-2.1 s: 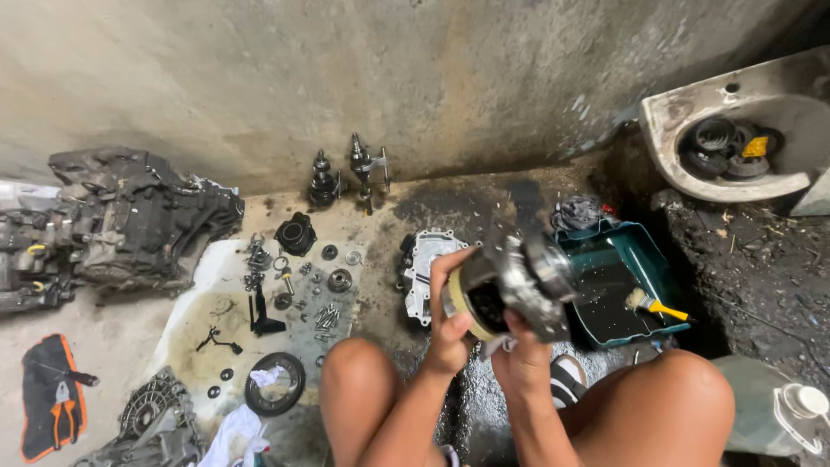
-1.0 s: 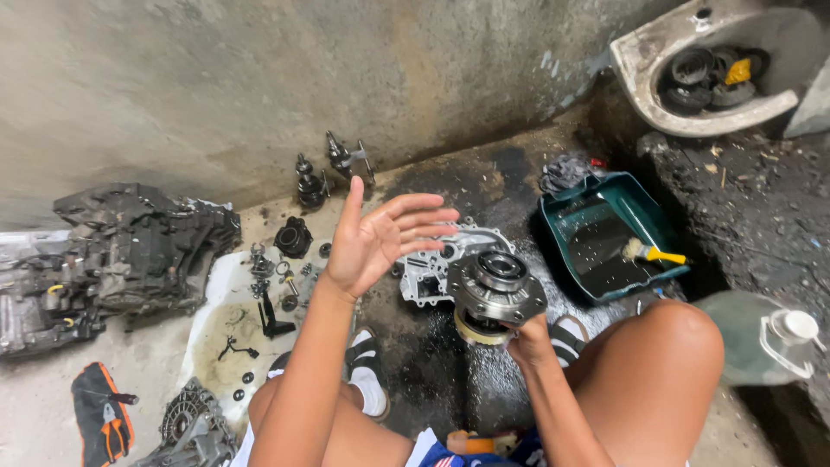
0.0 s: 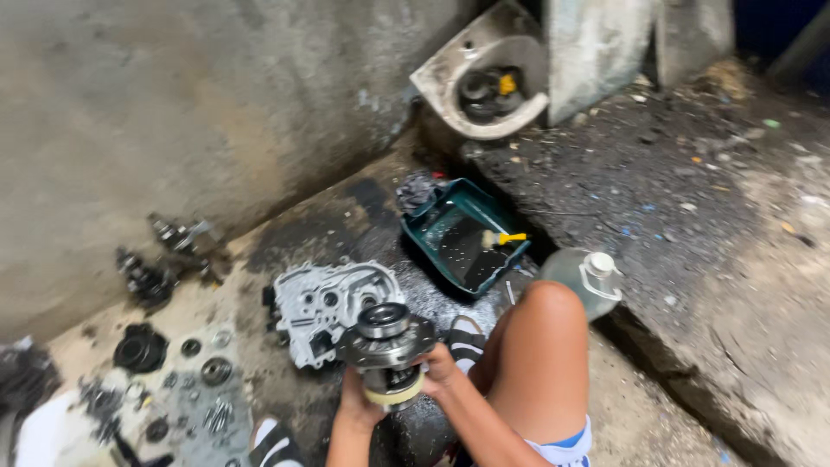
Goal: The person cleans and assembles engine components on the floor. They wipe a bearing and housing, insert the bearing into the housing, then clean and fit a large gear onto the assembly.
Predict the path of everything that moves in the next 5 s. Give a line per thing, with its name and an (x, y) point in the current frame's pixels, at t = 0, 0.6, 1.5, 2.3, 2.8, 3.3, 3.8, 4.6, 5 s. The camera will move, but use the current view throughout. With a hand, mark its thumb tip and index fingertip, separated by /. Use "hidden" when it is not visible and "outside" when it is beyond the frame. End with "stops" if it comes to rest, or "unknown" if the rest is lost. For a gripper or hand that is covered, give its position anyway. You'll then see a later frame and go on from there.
metal differential assembly with bearings and yellow ring: (386, 352) (411, 343) (377, 316) (405, 295) (349, 261) (341, 275) (340, 257) (343, 253) (325, 248)
white cleaning rag: hidden hidden (377, 274) (370, 260) (343, 185) (338, 231) (333, 218) (383, 271) (364, 261)
left hand: (364, 348)/(391, 343) (379, 359)/(383, 342) (353, 293)/(378, 286) (349, 277)/(383, 245) (296, 280)/(333, 238) (310, 276)/(337, 251) (307, 264)/(331, 240) (291, 276)/(319, 237) (283, 280)/(315, 245)
right hand: (410, 358)/(390, 339) (434, 341)/(405, 326) (398, 325)/(402, 300) (412, 294)/(397, 274) (384, 221)/(347, 174) (332, 221)/(325, 208) (331, 201)/(336, 207) (387, 256)/(376, 235) (340, 328)/(343, 274)

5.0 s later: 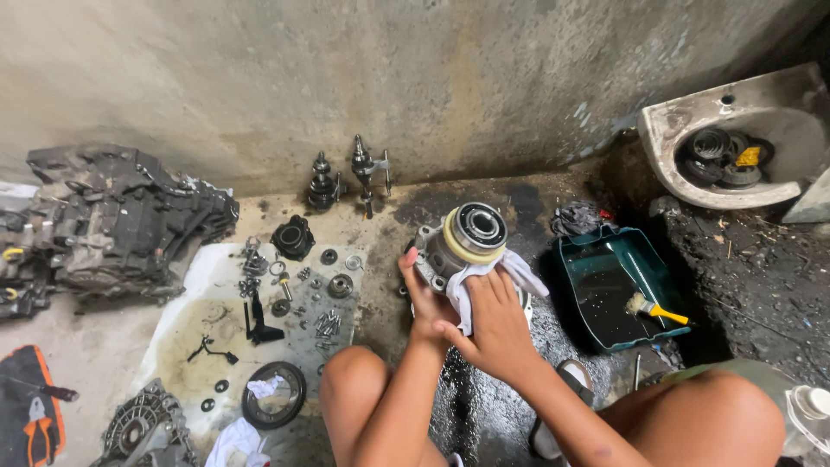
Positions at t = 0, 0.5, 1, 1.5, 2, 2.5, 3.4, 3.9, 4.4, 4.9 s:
metal differential assembly with bearings and yellow ring: (460, 245) (455, 246) (470, 245) (449, 242) (465, 278) (460, 283) (328, 335) (437, 276) (571, 244) (489, 407)
white cleaning rag: (493, 278) (477, 280) (429, 330) (456, 305) (519, 288) (668, 397) (428, 286) stops
left hand: (409, 253)/(449, 236) (401, 251)/(436, 232) (410, 255)/(459, 239) (394, 248)/(455, 228) (408, 265)/(453, 237) (401, 278)/(443, 252) (238, 360)/(332, 281) (386, 290)/(415, 260) (555, 282)/(501, 189) (489, 383)/(460, 397)
right hand: (442, 324)/(468, 278) (476, 330)/(454, 293) (450, 324)/(449, 281) (494, 324)/(484, 297) (469, 239)/(450, 238) (742, 410)/(720, 386) (422, 298)/(429, 271) (448, 347)/(480, 296) (579, 317)/(557, 272) (505, 379)/(497, 413)

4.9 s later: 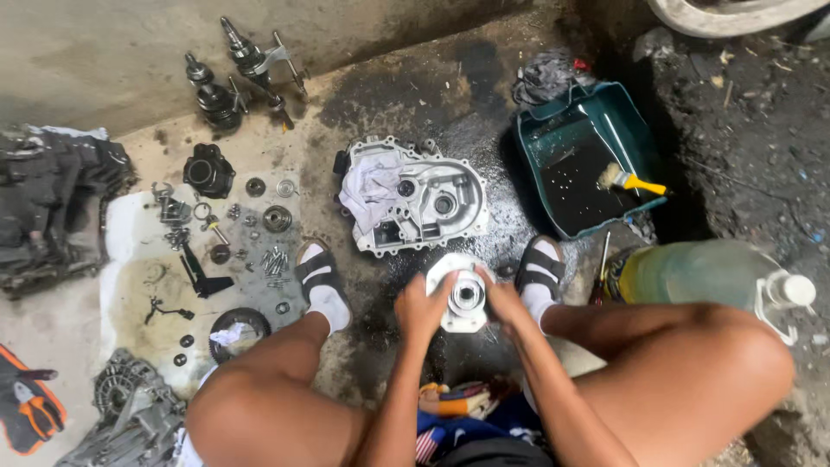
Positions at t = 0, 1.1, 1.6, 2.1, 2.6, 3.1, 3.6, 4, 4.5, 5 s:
metal differential assembly with bearings and yellow ring: (462, 293) (474, 240) (477, 251) (469, 252) (462, 252) (461, 242) (476, 237) (502, 233) (518, 229) (502, 229)
silver aluminium transmission housing: (415, 196) (415, 196) (415, 196) (415, 196) (397, 203) (395, 200) (397, 209) (413, 215) (430, 214) (414, 210)
left hand: (457, 274)/(431, 290) (476, 242)/(451, 252) (471, 251)/(451, 263) (467, 259)/(447, 263) (387, 276)/(373, 276) (391, 263)/(381, 279) (390, 247)/(394, 268) (435, 247)/(421, 268) (450, 245)/(442, 267) (429, 245)/(415, 265)
right hand: (476, 263)/(473, 293) (466, 217)/(482, 224) (475, 231)/(490, 239) (464, 265)/(484, 217) (464, 263)/(456, 231) (461, 241)/(473, 211) (489, 210)/(511, 191) (509, 246)/(525, 204) (528, 242)/(542, 205) (510, 246)/(523, 207)

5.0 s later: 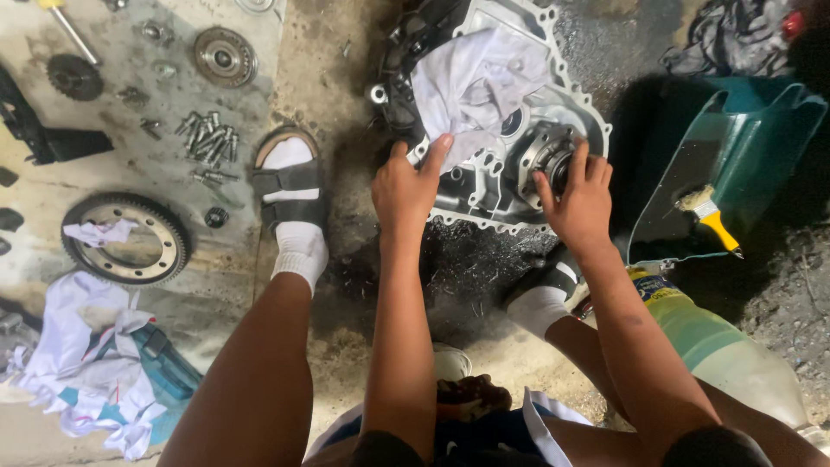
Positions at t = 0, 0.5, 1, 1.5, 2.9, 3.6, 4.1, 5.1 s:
metal differential assembly with bearings and yellow ring: (551, 163) (545, 173) (526, 170) (521, 167) (446, 139) (371, 183) (365, 217) (401, 254)
silver aluminium transmission housing: (495, 119) (487, 118) (475, 116) (471, 114) (432, 97) (373, 111) (362, 114) (366, 145)
left hand: (448, 140)/(404, 145) (430, 144)/(404, 156) (423, 139)/(397, 152) (418, 132)/(391, 153) (438, 139)/(404, 129) (369, 189)/(359, 134) (364, 226)/(347, 171) (413, 249)/(386, 195)
right hand: (535, 176)/(584, 137) (632, 112)/(707, 70) (573, 115)/(618, 102) (572, 109)/(616, 88) (489, 165)/(493, 142) (412, 224)/(439, 182) (427, 242)/(455, 186) (447, 267)/(459, 223)

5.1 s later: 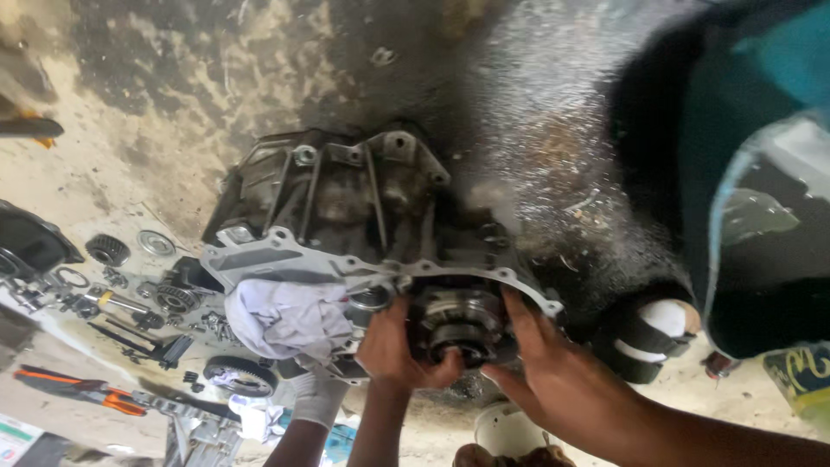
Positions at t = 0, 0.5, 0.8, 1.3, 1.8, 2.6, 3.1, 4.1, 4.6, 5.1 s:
metal differential assembly with bearings and yellow ring: (458, 327) (523, 343) (550, 346) (589, 348) (533, 250) (489, 154) (497, 139) (491, 168) (495, 170) (488, 192)
silver aluminium transmission housing: (363, 253) (404, 252) (421, 249) (440, 246) (409, 210) (382, 206) stops
left hand: (453, 339)/(405, 291) (509, 359)/(452, 310) (524, 364)/(468, 310) (549, 367)/(490, 311) (533, 270)/(474, 221) (477, 116)/(438, 109) (451, 98)/(461, 108) (457, 107)/(461, 114) (459, 99)/(461, 104) (451, 143)/(443, 160)
right hand: (483, 371)/(509, 283) (550, 388)/(569, 305) (588, 404)/(606, 324) (630, 396)/(652, 322) (554, 293)/(589, 212) (486, 145)/(511, 73) (507, 72)/(527, 77) (504, 83)/(511, 85) (510, 92)/(510, 106) (464, 227)/(499, 123)

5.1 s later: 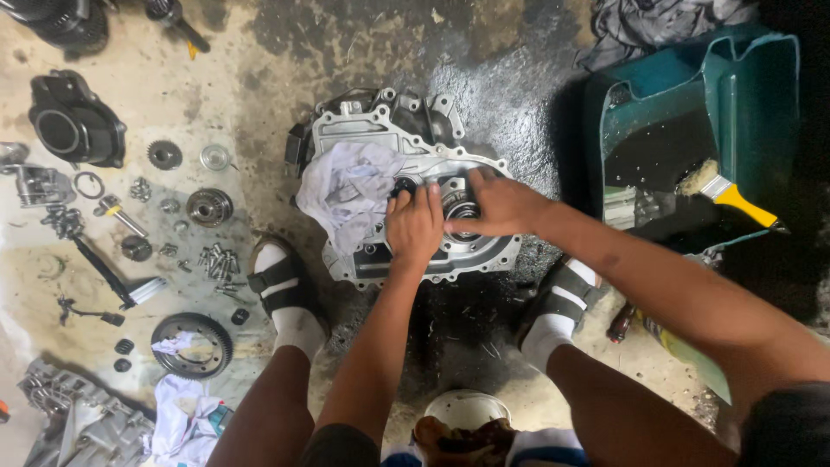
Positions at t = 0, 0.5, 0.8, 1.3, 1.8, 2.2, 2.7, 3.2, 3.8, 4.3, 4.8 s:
metal differential assembly with bearings and yellow ring: (459, 215) (460, 226) (460, 233) (453, 231) (444, 235) (458, 229) (450, 220) stops
left hand: (441, 177)/(431, 193) (435, 189)/(431, 204) (433, 199)/(428, 214) (433, 192)/(427, 207) (432, 189)/(429, 203) (427, 196)/(423, 198) (421, 187)/(415, 198) (417, 181)/(411, 195) (421, 179)/(416, 187) (442, 170)/(436, 163) (510, 216)/(486, 180)
right hand: (442, 234)/(468, 178) (454, 251)/(469, 188) (456, 259)/(474, 194) (450, 267)/(457, 191) (461, 273)/(433, 196) (451, 252)/(454, 178) (621, 322)/(623, 333) (598, 308)/(626, 304) (587, 307)/(592, 322) (574, 258)/(594, 269) (551, 207)/(576, 201)

